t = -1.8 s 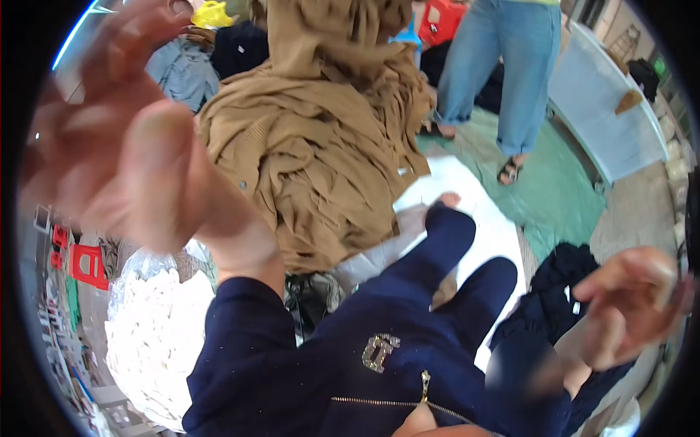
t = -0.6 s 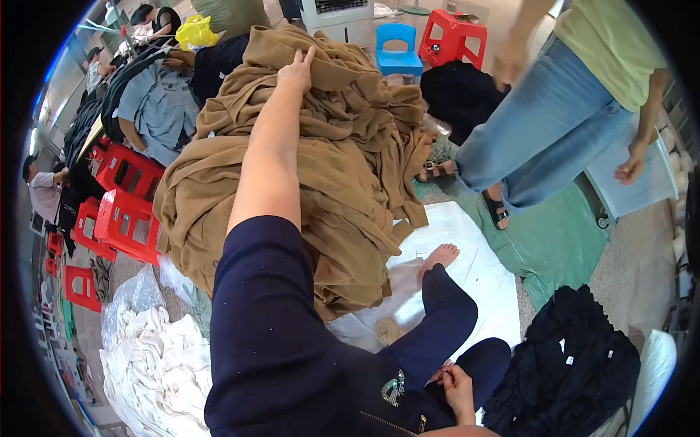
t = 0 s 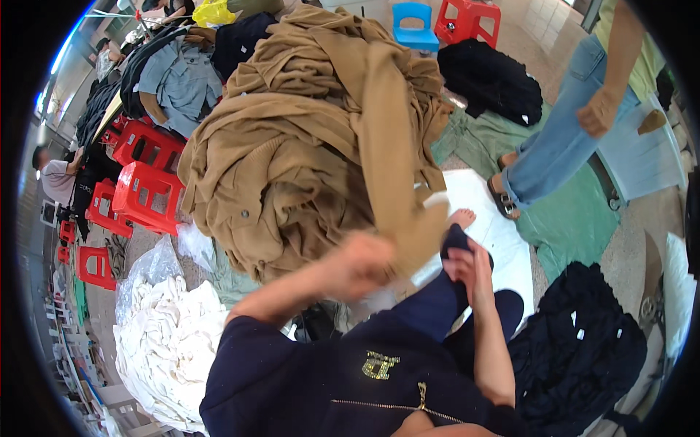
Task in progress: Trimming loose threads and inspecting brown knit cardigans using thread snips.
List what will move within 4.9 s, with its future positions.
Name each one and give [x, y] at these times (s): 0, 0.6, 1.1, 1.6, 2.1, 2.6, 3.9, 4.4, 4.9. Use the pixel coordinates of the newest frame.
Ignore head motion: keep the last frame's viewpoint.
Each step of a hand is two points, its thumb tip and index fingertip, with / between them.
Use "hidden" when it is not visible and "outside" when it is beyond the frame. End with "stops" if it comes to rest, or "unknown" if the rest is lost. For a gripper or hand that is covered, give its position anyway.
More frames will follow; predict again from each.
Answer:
brown knit cardigan: [388, 164] [456, 298] [597, 266] [464, 307] [465, 310] [453, 310] [452, 286] [460, 289] [464, 292]
black thread snips: hidden hidden hidden hidden hidden hidden [401, 354] [415, 361] [429, 367]
left hand: [394, 283]/[381, 270] [471, 236]/[484, 231] [531, 171]/[551, 165] [403, 279]/[398, 264] [423, 265]/[433, 267] [366, 265]/[376, 262] [452, 252]/[456, 251] [455, 256]/[459, 257] [463, 261]/[465, 263]
right hand: [478, 251]/[467, 242] [498, 352]/[469, 305] [617, 353]/[639, 327] [497, 363]/[502, 353] [470, 377]/[467, 378] [530, 294]/[533, 285] [405, 361]/[406, 358] [379, 347]/[382, 344] [384, 343]/[384, 340]

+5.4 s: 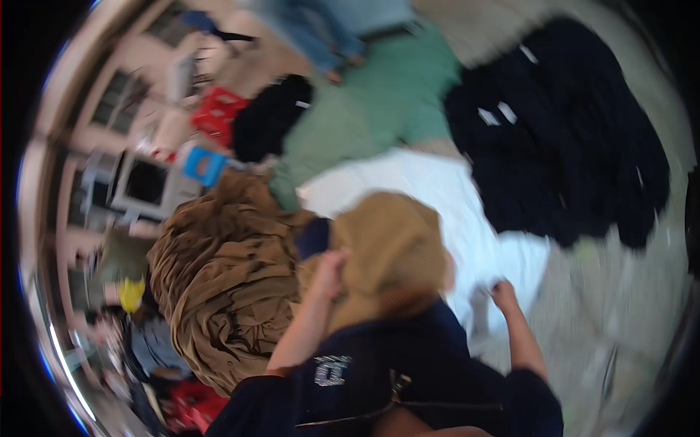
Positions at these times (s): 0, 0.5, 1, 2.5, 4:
brown knit cardigan: [383, 257] [384, 257] [362, 266] [337, 281] [370, 272]
black thread snips: [488, 291] [454, 211] [401, 196] hidden hidden
left hand: [346, 251]/[354, 248] [356, 233]/[364, 225] [321, 238]/[324, 226] [360, 249]/[370, 250] [319, 268]/[325, 272]
right hand: [492, 289]/[494, 288] [456, 215]/[453, 210] [395, 197]/[388, 198] [387, 253]/[375, 243] [389, 197]/[412, 174]

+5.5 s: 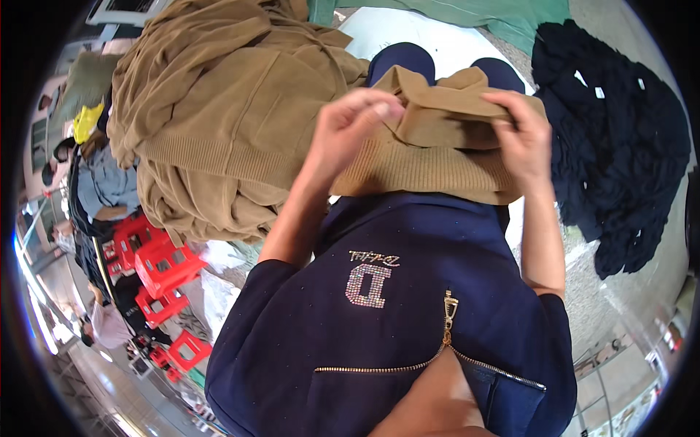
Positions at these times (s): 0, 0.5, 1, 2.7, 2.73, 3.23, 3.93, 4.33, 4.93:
brown knit cardigan: [443, 137] [496, 149] [500, 156] [356, 90] [378, 97] [413, 100] [441, 110] [432, 122] [423, 110]
black thread snips: hidden hidden hidden hidden hidden [460, 127] hidden hidden [492, 136]
left hand: [390, 114]/[398, 106] [346, 144]/[353, 134] [365, 100]/[373, 84] outside [331, 6]/[349, 12] [427, 66]/[431, 69] [417, 75]/[421, 55] [414, 67]/[409, 60] [360, 122]/[372, 111]

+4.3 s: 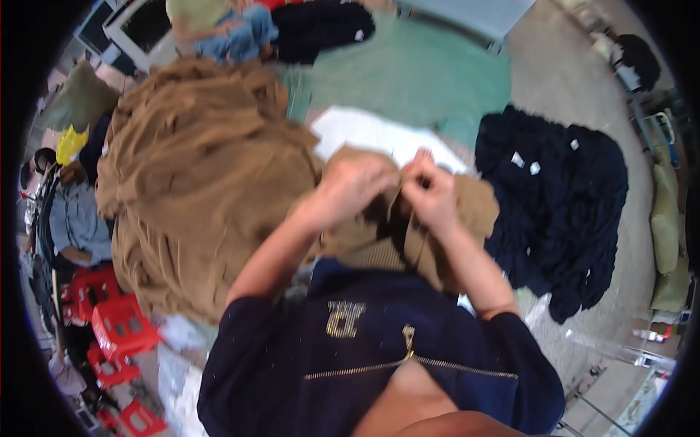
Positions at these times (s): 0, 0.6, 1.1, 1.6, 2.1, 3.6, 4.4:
brown knit cardigan: [399, 224] [389, 214] [389, 216] [385, 209] [380, 211] [391, 205] [390, 203]
black thread snips: hidden [443, 229] [468, 235] [435, 253] [415, 253] [419, 252] [423, 242]
left hand: [388, 181]/[384, 175] [340, 224]/[351, 215] [362, 250]/[353, 239] [382, 235]/[388, 228] [378, 252]/[385, 242] [409, 213]/[409, 216] [403, 218]/[406, 215]
right hand: [405, 181]/[409, 180] [442, 228]/[440, 215] [464, 224]/[454, 214] [436, 234]/[432, 228] [412, 238]/[412, 232] [418, 236]/[410, 223] [414, 227]/[415, 221]

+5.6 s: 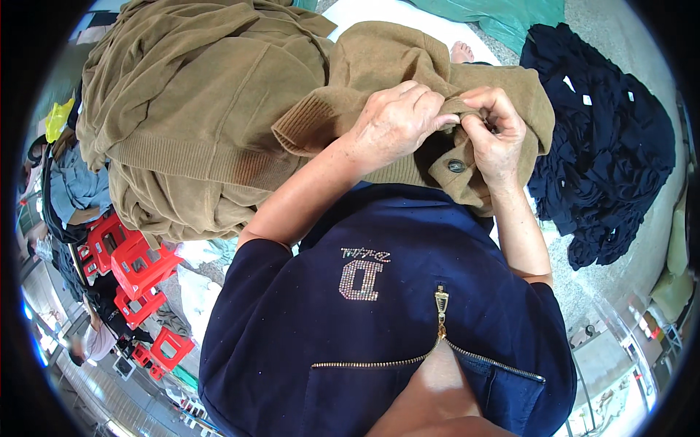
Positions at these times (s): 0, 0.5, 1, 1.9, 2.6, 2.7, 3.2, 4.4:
brown knit cardigan: [427, 98] [430, 101] [430, 98] [417, 106] [411, 112] [412, 116] [432, 113] [435, 107]
black thread snips: [489, 123] [481, 132] [480, 124] [443, 117] [506, 127] [498, 154] [550, 187] [456, 182]
left hand: [444, 122]/[433, 107] [437, 133]/[434, 109] [435, 96]/[435, 85] [320, 42]/[322, 40] [341, 35]/[349, 44] [324, 27]/[331, 39] [345, 56]/[348, 54] [430, 122]/[433, 119]
right hand: [464, 113]/[465, 104] [459, 122]/[460, 109] [461, 109]/[462, 96] [447, 128]/[454, 112] [493, 125]/[494, 118] [481, 147]/[486, 137] [542, 193]/[537, 180] [450, 152]/[453, 142]

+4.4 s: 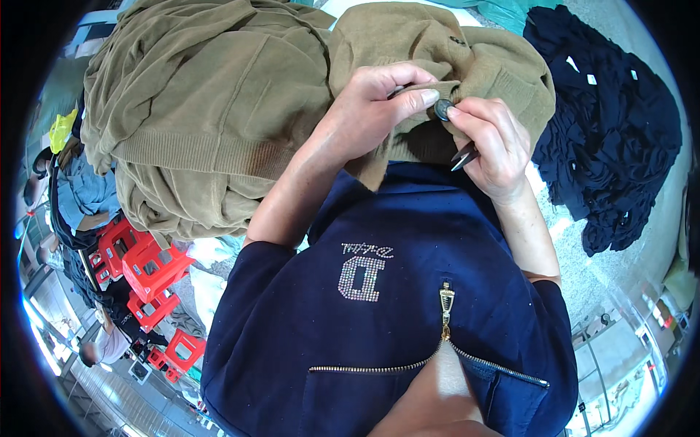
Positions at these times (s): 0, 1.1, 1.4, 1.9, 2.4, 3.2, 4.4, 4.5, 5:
brown knit cardigan: [437, 82] [433, 80] [436, 82] [433, 85] [433, 82] [440, 80] [419, 87] [421, 87] [431, 70]
black thread snips: [465, 156] [477, 119] [468, 139] [454, 137] [460, 121] [469, 120] [468, 105] [470, 104] [467, 120]
left hand: [434, 96]/[437, 94] [434, 114]/[419, 99] [419, 90]/[428, 94] [428, 112]/[426, 98] [426, 124]/[428, 101] [420, 116]/[414, 105] [308, 44]/[326, 41] [308, 40]/[326, 39] [408, 77]/[422, 69]
right hand: [457, 128]/[458, 114] [447, 109]/[444, 91] [453, 118]/[446, 102] [440, 124]/[444, 117] [438, 120]/[445, 107] [444, 115]/[451, 112] [475, 112]/[466, 92] [477, 104]/[472, 84] [442, 94]/[440, 82]

